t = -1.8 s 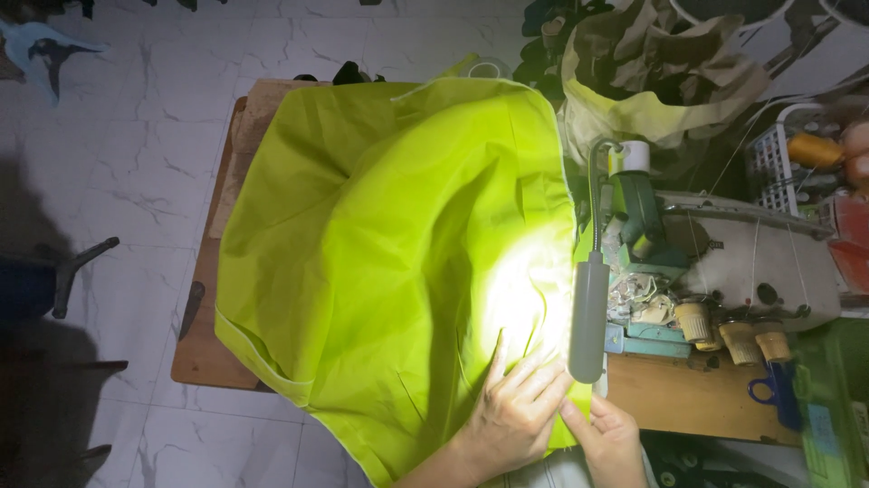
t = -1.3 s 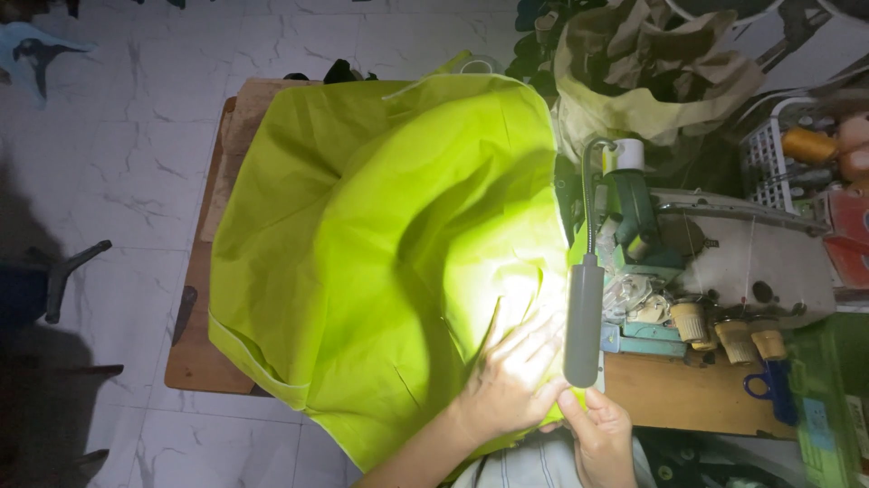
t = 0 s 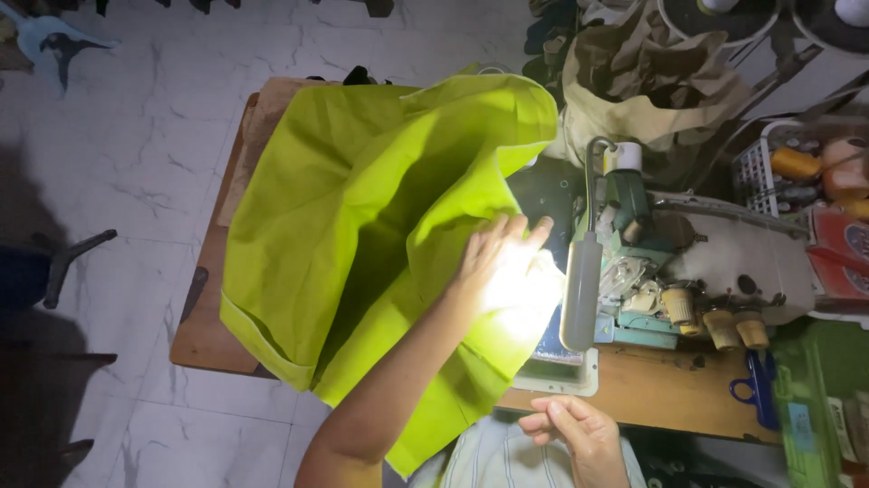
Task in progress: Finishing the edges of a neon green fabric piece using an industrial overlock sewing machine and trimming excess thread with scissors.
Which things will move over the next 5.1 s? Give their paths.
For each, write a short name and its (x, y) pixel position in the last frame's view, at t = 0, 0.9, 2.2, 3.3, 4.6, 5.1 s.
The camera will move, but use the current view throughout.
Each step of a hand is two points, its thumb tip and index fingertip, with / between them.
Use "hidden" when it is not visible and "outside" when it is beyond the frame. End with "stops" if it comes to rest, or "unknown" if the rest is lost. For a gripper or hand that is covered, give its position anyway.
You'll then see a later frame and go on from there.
neon green fabric piece: (387, 258) (355, 251) (364, 292) (377, 283) (388, 269) (396, 260)
left hand: (530, 257)/(546, 219) (442, 359)/(433, 387) (584, 378)/(550, 349) (555, 370)/(555, 351) (572, 394)/(562, 351) (572, 330)/(577, 287)
right hand: (550, 405)/(533, 405) (414, 366)/(426, 349) (514, 410)/(497, 375) (547, 412)/(547, 397) (538, 459)/(516, 461) (540, 442)/(524, 423)

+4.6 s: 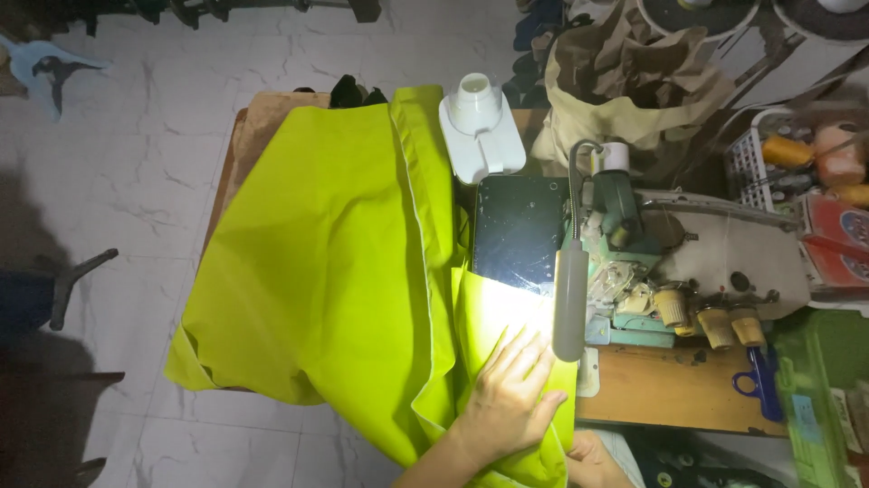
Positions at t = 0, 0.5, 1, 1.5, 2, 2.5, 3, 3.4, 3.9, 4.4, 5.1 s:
neon green fabric piece: (380, 278) (387, 269) (386, 265) (389, 257) (383, 256) (385, 285) (381, 345) (407, 335) (414, 270) (408, 301) (406, 304)
left hand: (565, 394)/(553, 351) (561, 331)/(564, 287) (549, 364)/(575, 313) (564, 352)/(554, 316) (539, 313)/(547, 278) (366, 268)/(358, 260) (367, 442)/(353, 469) (421, 312)/(401, 304) (344, 159)/(341, 179) (550, 397)/(558, 378) (567, 417)/(551, 351)
right hand: (537, 459)/(516, 461) (539, 441)/(523, 423) (543, 431)/(530, 415) (550, 408)/(536, 391) (557, 382)/(542, 371) (561, 384)/(557, 375) (544, 389)/(547, 372) (491, 438)/(476, 417) (532, 479)/(505, 455) (547, 449)/(516, 453) outside/(516, 464)

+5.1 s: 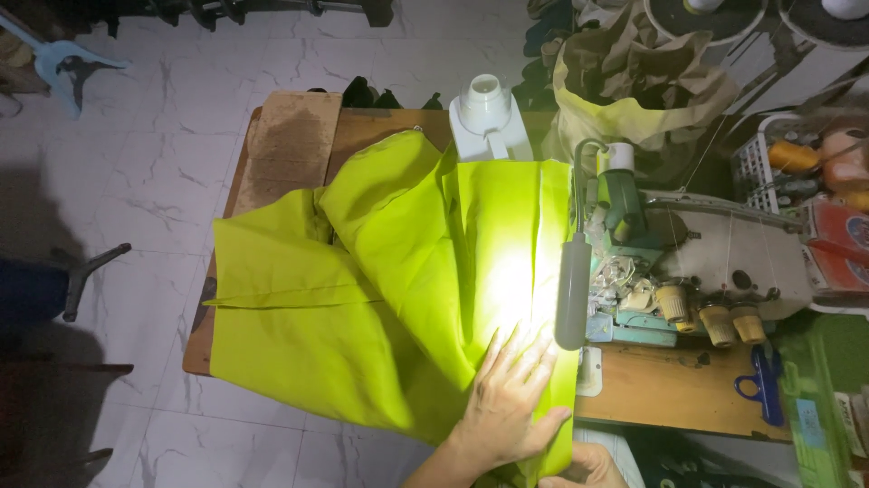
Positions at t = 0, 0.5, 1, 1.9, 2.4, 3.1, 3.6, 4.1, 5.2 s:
neon green fabric piece: (414, 298) (411, 285) (409, 277) (409, 273) (404, 275) (401, 279) (400, 286) (401, 291) (405, 299)
left hand: (571, 413)/(556, 347) (577, 369)/(558, 319) (557, 319)/(561, 267) (557, 323)/(564, 285) (564, 364)/(552, 337) (547, 318)/(545, 299) (568, 371)/(552, 338) (546, 330)/(545, 311) (570, 379)/(558, 329)
right hand: (537, 486)/(520, 460) (538, 452)/(526, 422) (545, 431)/(535, 403) (541, 412)/(535, 378) (537, 424)/(534, 397) (536, 415)/(525, 391) (541, 417)/(532, 405) (546, 407)/(531, 390) (550, 434)/(530, 426)

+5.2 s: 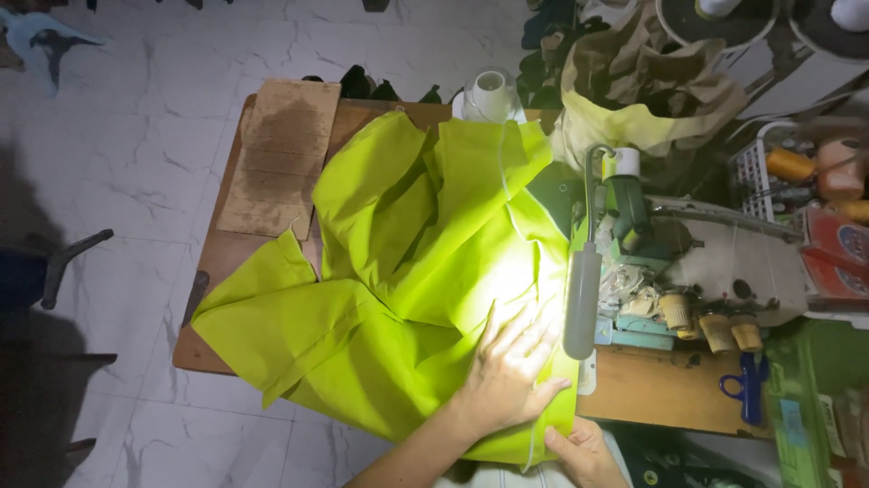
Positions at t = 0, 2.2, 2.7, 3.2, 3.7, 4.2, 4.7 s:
neon green fabric piece: (405, 298) (397, 308) (435, 263) (434, 262) (435, 259) (433, 252) (435, 251)
left hand: (570, 383)/(560, 333) (457, 289)/(460, 287) (504, 187)/(514, 153) (578, 394)/(570, 348) (585, 353)/(565, 314) (586, 377)/(569, 361) (580, 362)/(565, 325)

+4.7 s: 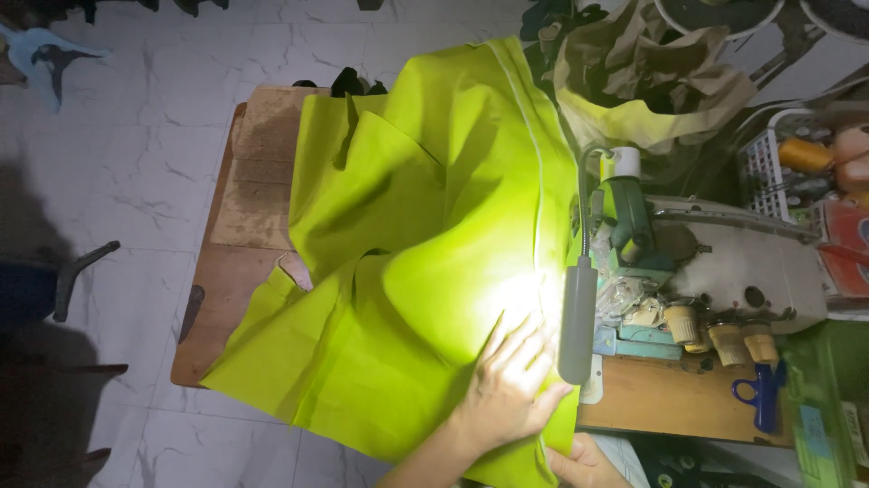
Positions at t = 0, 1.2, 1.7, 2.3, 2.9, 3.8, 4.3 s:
neon green fabric piece: (421, 264) (417, 253) (418, 247) (414, 246) (410, 234) (408, 229) (417, 240)
left hand: (572, 384)/(555, 344) (566, 387)/(563, 361) (560, 358)/(566, 335) (562, 385)/(558, 331) (550, 335)/(556, 294) (542, 292)/(536, 252) (347, 358)/(350, 366)
right hand: (541, 456)/(516, 449) (540, 425)/(521, 436) (551, 402)/(529, 403) (551, 399)/(531, 371) (552, 384)/(521, 392) (528, 404)/(512, 399) (467, 432)/(454, 431)

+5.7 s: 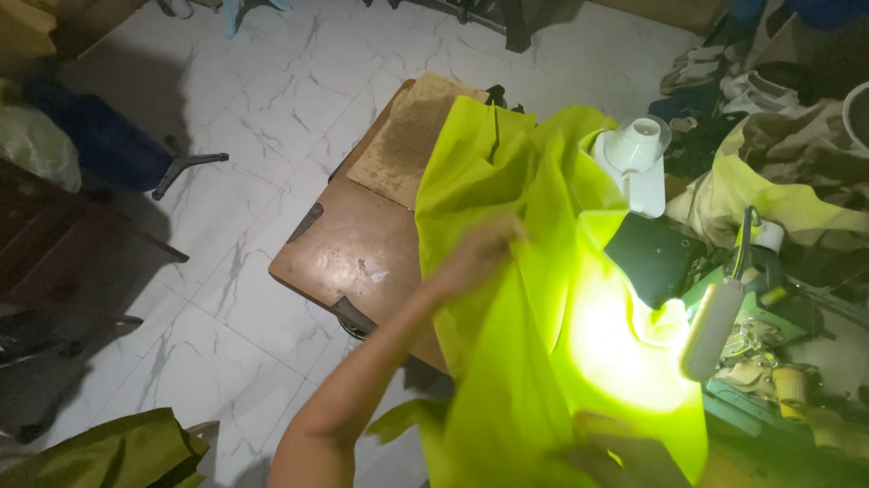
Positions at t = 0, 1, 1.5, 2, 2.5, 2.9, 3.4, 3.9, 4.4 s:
neon green fabric piece: (550, 298) (447, 291) (453, 286) (450, 288) (448, 290) (449, 291) (448, 291) (450, 295) (454, 305)
left hand: (511, 253)/(530, 239) (606, 409)/(605, 374) (618, 388)/(619, 378) (615, 398)/(608, 392) (607, 389)/(600, 395) (602, 384)/(595, 390) (628, 395)/(635, 397) (628, 401)/(642, 377) (640, 396)/(653, 378)

